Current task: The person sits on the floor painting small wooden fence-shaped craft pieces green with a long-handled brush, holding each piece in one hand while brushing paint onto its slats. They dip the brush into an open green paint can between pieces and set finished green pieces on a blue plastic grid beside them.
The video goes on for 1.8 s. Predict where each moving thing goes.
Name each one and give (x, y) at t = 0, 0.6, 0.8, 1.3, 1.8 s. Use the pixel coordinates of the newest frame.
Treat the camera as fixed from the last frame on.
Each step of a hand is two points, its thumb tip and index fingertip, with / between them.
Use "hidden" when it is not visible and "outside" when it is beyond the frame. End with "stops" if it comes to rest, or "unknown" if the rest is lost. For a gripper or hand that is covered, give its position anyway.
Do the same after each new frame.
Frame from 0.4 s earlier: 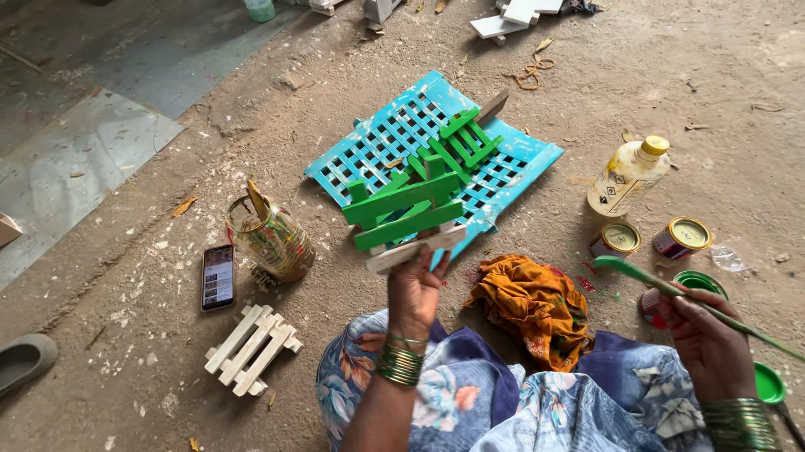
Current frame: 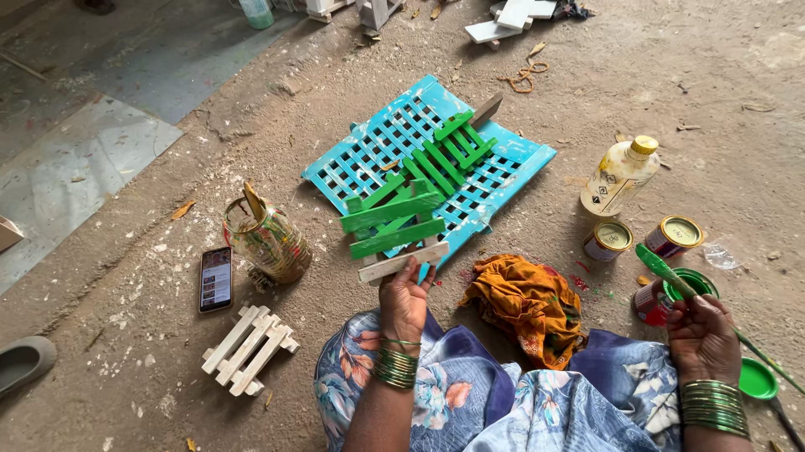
partly painted green and white wooden fence piece: (396, 230) (420, 231) (421, 224) (444, 239) (444, 249)
long-handled green paintbrush: (711, 314) (715, 312) (718, 310) (716, 318) (629, 350)
left hand: (411, 257)/(399, 244) (435, 264)/(424, 247) (440, 257)/(430, 239) (455, 261)/(441, 239) (454, 275)/(442, 254)
right hand: (699, 276)/(708, 271) (704, 276)/(712, 274) (718, 270)/(718, 269) (712, 281)/(718, 287) (573, 319)/(590, 314)

